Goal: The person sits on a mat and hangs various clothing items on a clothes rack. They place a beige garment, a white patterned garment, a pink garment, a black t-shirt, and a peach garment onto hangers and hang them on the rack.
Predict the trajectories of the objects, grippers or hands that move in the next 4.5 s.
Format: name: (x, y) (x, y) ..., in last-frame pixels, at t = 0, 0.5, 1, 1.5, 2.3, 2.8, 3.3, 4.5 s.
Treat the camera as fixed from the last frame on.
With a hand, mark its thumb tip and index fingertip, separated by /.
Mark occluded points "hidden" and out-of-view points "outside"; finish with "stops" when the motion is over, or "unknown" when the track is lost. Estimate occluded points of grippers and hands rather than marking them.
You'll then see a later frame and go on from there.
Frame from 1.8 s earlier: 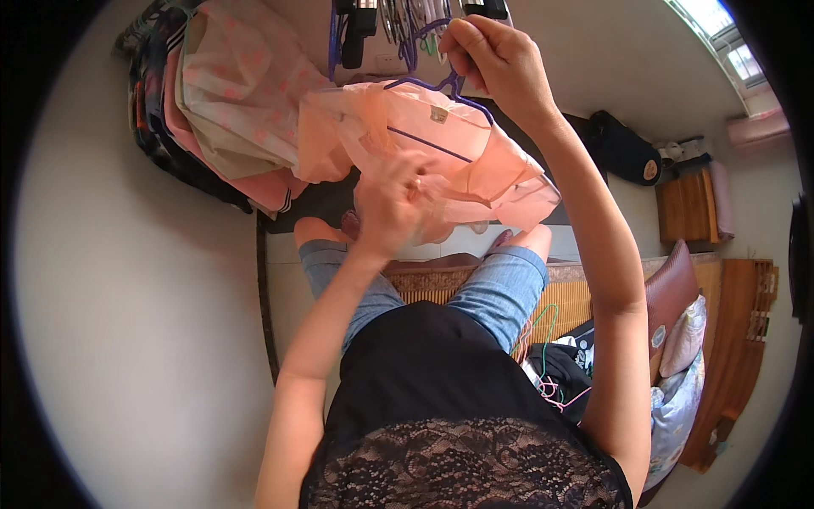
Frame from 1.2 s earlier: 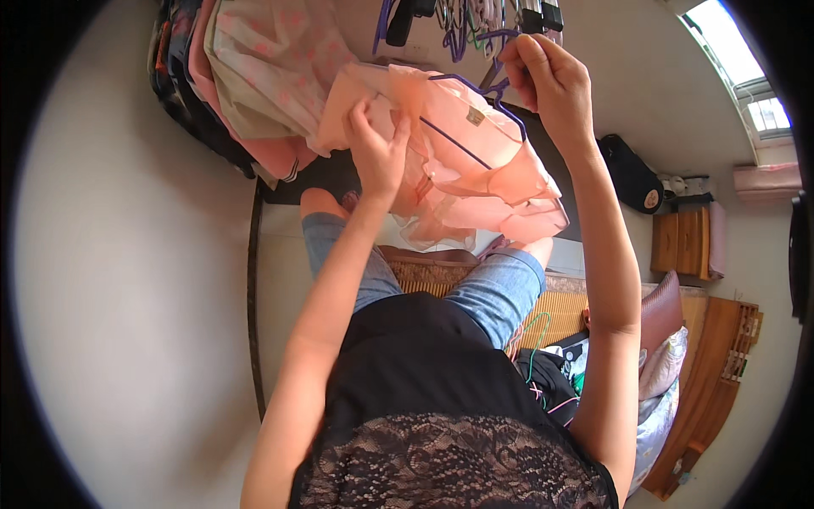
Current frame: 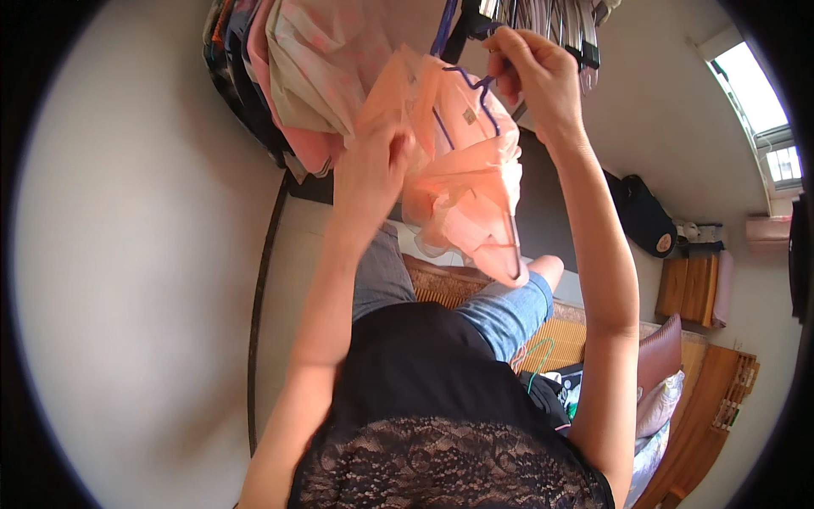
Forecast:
sheer peach garment: (452, 172) (395, 121) (362, 104) (353, 56) (328, 62) stops
purple hanger: (477, 92) (395, 43) outside outside outside outside outside hidden
purple hanger: (445, 25) (445, 25) (445, 25) (445, 25) (445, 25) outside outside (608, 333)
left hand: (408, 139)/(403, 140) (400, 171)/(388, 155) (328, 42)/(324, 56) outside (419, 25)/(420, 15) (441, 14)/(436, 11) (457, 71)/(447, 60) (579, 350)/(593, 349)
right hand: (502, 33)/(485, 47) outside/(381, 3) (364, 77)/(356, 60) (316, 53)/(312, 29) (427, 39)/(434, 7) (462, 50)/(475, 26) (464, 66)/(470, 52) (575, 355)/(586, 351)

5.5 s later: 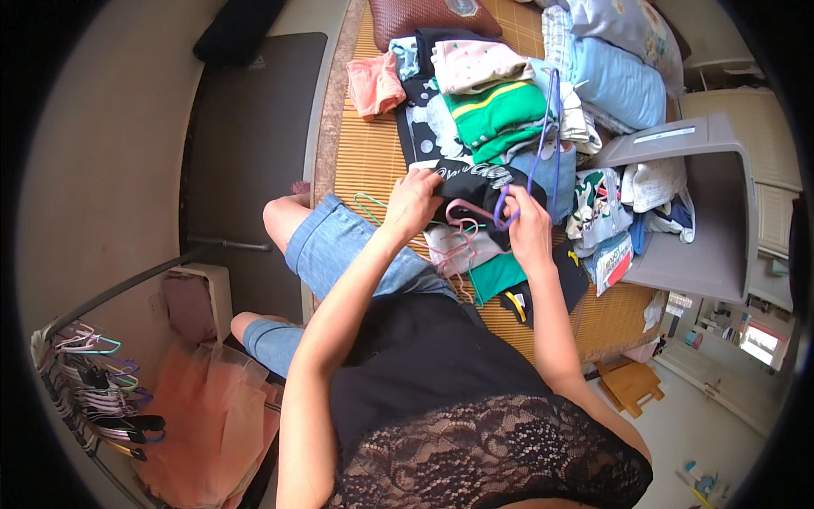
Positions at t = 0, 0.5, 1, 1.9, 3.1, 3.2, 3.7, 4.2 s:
purple hanger: (541, 165) (547, 145) (520, 124) (513, 32) (151, 393) (164, 396) (145, 334) (132, 232)
black printed t-shirt: (483, 191) (439, 150) (470, 160) (405, 85) (214, 361) (217, 382) (213, 344) (189, 352)
left hand: (441, 201)/(439, 184) (439, 136)/(440, 128) (427, 177)/(418, 174) (393, 160)/(344, 122) (260, 342)/(243, 347) (242, 336)/(219, 342) (236, 315)/(219, 304) (186, 360)/(174, 359)
right hand: (513, 200)/(509, 190) (536, 181)/(527, 164) (504, 150)/(512, 136) (478, 50)/(470, 18) (214, 311)/(194, 328) (217, 316)/(197, 332) (203, 257)/(166, 268) (216, 171)/(188, 185)

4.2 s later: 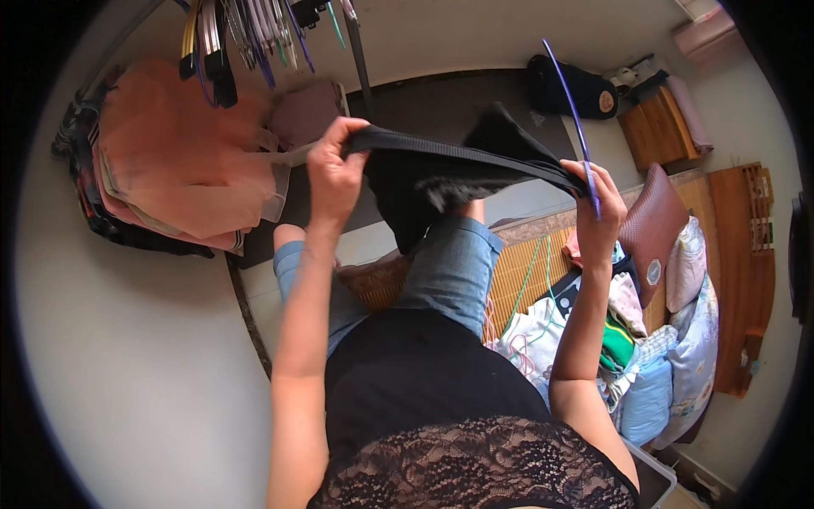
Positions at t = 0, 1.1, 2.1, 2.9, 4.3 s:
purple hanger: (579, 134) (513, 227) (507, 232) (508, 224) (426, 209)
black printed t-shirt: (445, 172) (450, 262) (450, 247) (457, 231) (461, 247)
left hand: (367, 145)/(370, 130) (402, 213)/(405, 202) (431, 201)/(433, 195) (378, 192)/(371, 186) (396, 218)/(396, 209)
right hand: (577, 181)/(572, 161) (556, 230)/(552, 225) (557, 222)/(551, 224) (521, 207)/(516, 206) (498, 176)/(496, 169)

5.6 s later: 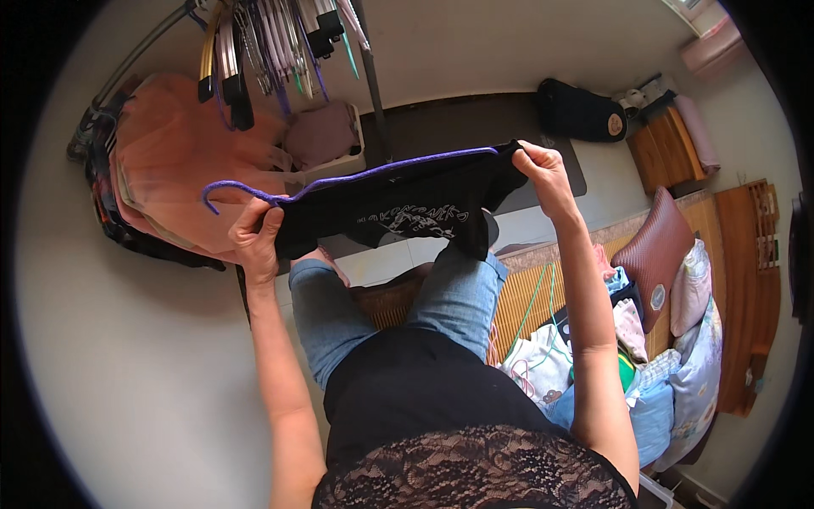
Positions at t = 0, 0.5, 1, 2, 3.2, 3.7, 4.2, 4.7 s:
purple hanger: (318, 186) (323, 171) (305, 162) (324, 165) (382, 126) (363, 136) (313, 151) (250, 159)
black printed t-shirt: (394, 206) (394, 188) (391, 175) (389, 195) (402, 175) (387, 187) (369, 190) (323, 214)
left hand: (282, 209)/(279, 201) (319, 184)/(310, 183) (286, 178)/(284, 173) (313, 177)/(311, 170) (302, 165)/(300, 152) (290, 161)/(290, 141) (302, 154)/(312, 151) (234, 139)/(242, 145)
right hand: (512, 152)/(498, 152) (447, 137)/(440, 113) (502, 120)/(489, 98) (454, 147)/(444, 139) (491, 139)/(489, 139) (465, 139)/(463, 137) (438, 147)/(432, 133) (326, 249)/(329, 240)

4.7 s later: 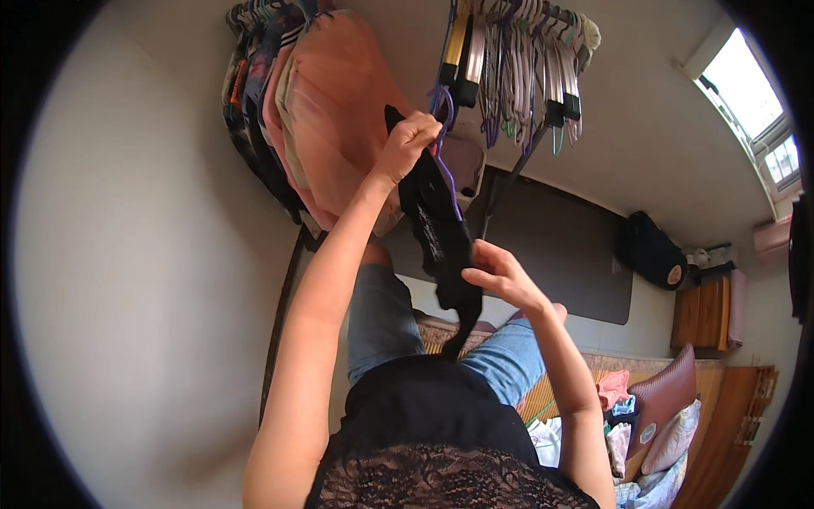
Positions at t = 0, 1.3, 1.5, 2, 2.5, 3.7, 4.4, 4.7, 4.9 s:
purple hanger: (441, 159) (311, 12) (311, 12) hidden hidden hidden hidden hidden hidden
black printed t-shirt: (439, 235) (365, 90) (355, 98) (340, 111) stops
pink hanger: hidden hidden hidden hidden (497, 466) (497, 466) (497, 466) (508, 451) (513, 450)
left hand: (439, 132)/(437, 141) (311, 108)/(310, 91) (305, 116)/(297, 95) (454, 205)/(455, 188) (542, 358)/(553, 359) (547, 420)/(556, 419) (538, 438)/(537, 436) (556, 433)/(548, 436) (563, 437)/(556, 442)
right hand: (467, 273)/(470, 267) (315, 102)/(330, 73) (302, 109)/(308, 81) (447, 196)/(445, 189) (539, 364)/(545, 357) (565, 472)/(570, 461) (559, 464)/(563, 462) (554, 455)/(560, 453) (538, 448)/(538, 444)

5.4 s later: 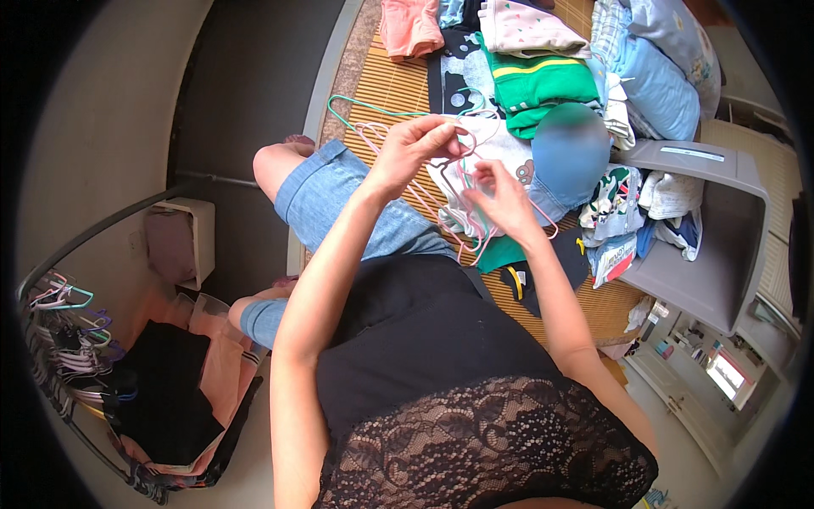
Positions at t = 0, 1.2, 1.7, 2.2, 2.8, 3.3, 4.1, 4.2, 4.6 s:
pink hanger: (464, 185) (342, 148) (324, 167) (335, 179) (364, 172) (295, 182) (399, 56) (407, 47) (419, 48)
pink hanger: (473, 227) (487, 150) (478, 145) (401, 175) (433, 156) (489, 181) (465, 162) stops
pale pink hanger: (407, 178) (407, 178) (407, 178) (351, 112) (364, 112) (376, 104) (377, 96) (378, 99) (410, 117)
left hand: (451, 128)/(464, 135) (267, 115)/(276, 107) (224, 164)/(237, 157) (230, 156)/(238, 144) (307, 146)/(320, 132) (238, 156)/(250, 143) (359, 111)/(361, 101) (366, 122)/(359, 108) (395, 142)/(389, 135)
right hand: (467, 185)/(475, 171) (529, 136)/(518, 136) (519, 120)/(517, 122) (421, 173)/(417, 156) (446, 144)/(438, 148) (519, 148)/(512, 144) (396, 53)/(386, 11) (404, 35)/outside (408, 41)/(403, 25)

